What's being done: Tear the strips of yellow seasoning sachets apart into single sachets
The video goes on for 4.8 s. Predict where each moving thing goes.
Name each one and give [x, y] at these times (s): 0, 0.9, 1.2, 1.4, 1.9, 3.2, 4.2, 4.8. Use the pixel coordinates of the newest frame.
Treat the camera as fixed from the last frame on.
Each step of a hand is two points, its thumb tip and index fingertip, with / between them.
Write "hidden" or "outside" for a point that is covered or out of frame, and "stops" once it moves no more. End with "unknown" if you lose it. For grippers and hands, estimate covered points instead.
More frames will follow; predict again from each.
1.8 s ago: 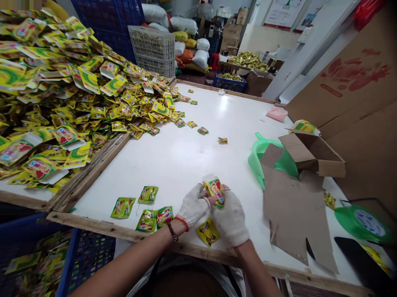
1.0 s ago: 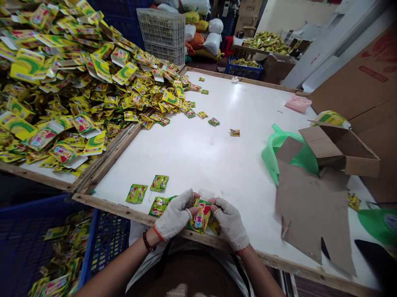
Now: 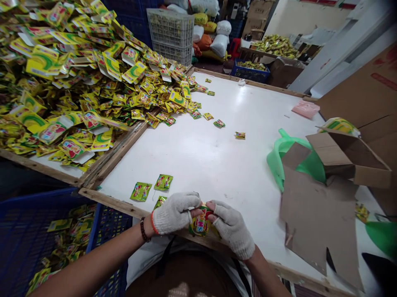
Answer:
small yellow-green printed carton: [200, 221] [205, 202] [206, 196] [206, 189] [206, 217] [203, 221] [195, 192] [205, 218]
left hand: [204, 210]/[199, 217] [195, 190]/[197, 188] unknown
right hand: [213, 216]/[207, 207] [238, 156]/[233, 141] [219, 195]/[202, 177] [221, 196]/[222, 183] [215, 210]/[221, 200] [215, 221]/[207, 210] [199, 199]/[193, 187] [214, 214]/[219, 203]

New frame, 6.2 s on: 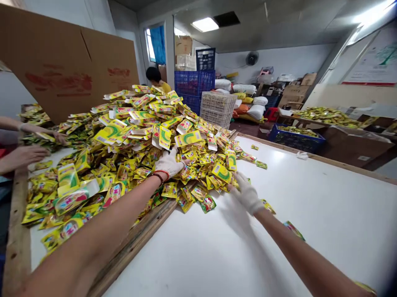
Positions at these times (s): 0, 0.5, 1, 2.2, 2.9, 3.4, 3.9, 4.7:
small yellow carton with barcode: [222, 173] [215, 191] [218, 209] hidden [269, 257] [266, 257] outside outside
left hand: [185, 160]/[175, 150] [202, 195]/[197, 173] [153, 205]/[160, 191] [142, 134]/[140, 136] [227, 200]/[216, 186] [228, 200]/[227, 194] outside unknown
right hand: [230, 185]/[233, 174] [212, 196]/[221, 184] [213, 214]/[226, 201] unknown

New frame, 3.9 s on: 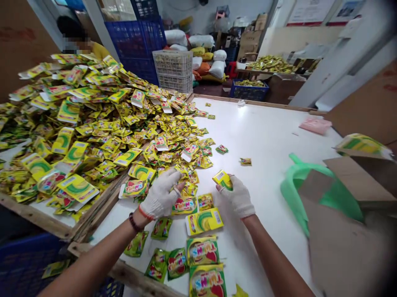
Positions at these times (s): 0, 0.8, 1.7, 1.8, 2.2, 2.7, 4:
small yellow carton with barcode: [223, 180] [240, 207] [249, 216] stops
green sachet: [177, 263] [177, 263] [177, 261] [176, 261] [177, 253] [194, 248] hidden
yellow sachet: hidden hidden [246, 275] [233, 268] [210, 262] [211, 259] [217, 247]
left hand: [185, 184]/[186, 182] [222, 229]/[225, 217] [169, 269]/[174, 254] [172, 269]/[175, 253] [178, 255]/[177, 242] [200, 255]/[192, 248] [183, 218]/[197, 211]
right hand: [218, 186]/[224, 176] [237, 213]/[233, 207] [247, 275]/[241, 267] [235, 269]/[229, 257] [210, 263]/[206, 255] [214, 257]/[209, 250] [216, 248]/[214, 236]

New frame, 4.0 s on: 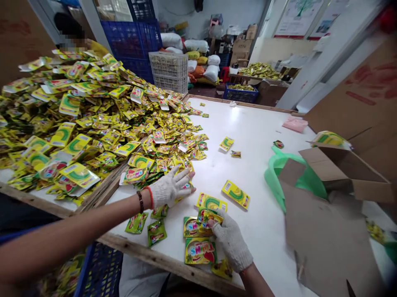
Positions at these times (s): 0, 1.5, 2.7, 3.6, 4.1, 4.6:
small carton with watermelon print: [184, 186] [177, 203] [198, 216] [203, 223] [220, 220] [239, 213]
yellow sachet: [210, 219] hidden [214, 208] hidden hidden hidden
left hand: [180, 198]/[193, 191] [172, 207]/[184, 194] [193, 225]/[199, 207] [195, 229]/[205, 210] [216, 229]/[223, 210] [157, 205]/[162, 202]

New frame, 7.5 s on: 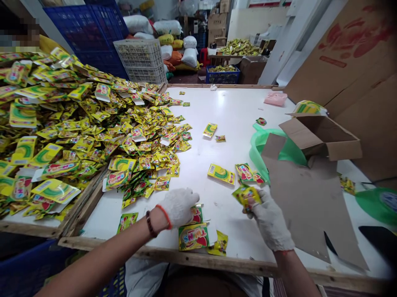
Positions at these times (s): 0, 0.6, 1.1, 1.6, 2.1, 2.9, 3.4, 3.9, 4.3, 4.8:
small yellow-green printed carton: [194, 237] [194, 237] [194, 237] [195, 219] [194, 221] [198, 218] [199, 215] [237, 177] stops
small yellow-green printed carton: [194, 214] [194, 205] [213, 182] [219, 183] stops
bunch of yellow and green sachets: [247, 196] [216, 200] [258, 185] [221, 217] [209, 216] [209, 216] hidden hidden hidden hidden
green sachet: [149, 230] [149, 230] [149, 230] [149, 230] [149, 230] [149, 230] [149, 230] [149, 230] [153, 223] [155, 207]
yellow sachet: hidden hidden hidden hidden hidden hidden hidden [159, 184] [158, 183] [161, 209]
left hand: [193, 208]/[196, 203] [188, 211]/[191, 200] [213, 196]/[203, 164] [192, 232]/[196, 207] [190, 228]/[193, 213] [196, 227]/[199, 207] [200, 224]/[204, 207] [135, 206]/[133, 212] [146, 227]/[148, 223] [154, 206]/[157, 209]
right hand: [247, 195]/[248, 190] [215, 198]/[217, 199] [261, 185]/[261, 182] [221, 214]/[221, 210] [209, 213]/[207, 216] [207, 212]/[205, 209] [197, 218]/[197, 225] [238, 176]/[244, 164] [160, 184]/[161, 181] [168, 207]/[168, 207]

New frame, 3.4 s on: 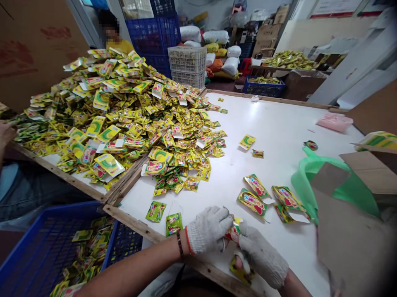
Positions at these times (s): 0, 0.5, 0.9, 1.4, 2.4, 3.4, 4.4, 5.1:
small yellow-green printed carton: [233, 230] [281, 203] [285, 202] stops
green sachet: [174, 224] [174, 224] [180, 219] [187, 205] hidden hidden hidden hidden
yellow sachet: hidden [191, 184] [191, 182] [193, 209] [207, 212] [229, 204] [218, 212] hidden
small yellow-green printed carton: hidden hidden hidden [152, 169] [167, 191] [192, 206] [213, 179] [213, 179]
left hand: [229, 240]/[236, 223] [168, 198]/[165, 202] [174, 222]/[176, 218] [187, 204]/[187, 207] [165, 185]/[173, 175] [186, 216]/[194, 192] [202, 217]/[208, 206] [177, 180]/[180, 175]
right hand: [231, 233]/[227, 240] [281, 202]/[289, 190] [191, 184]/[192, 180] [199, 209]/[198, 209] [207, 205]/[208, 204] [230, 200]/[230, 199] [223, 211]/[221, 210] unknown

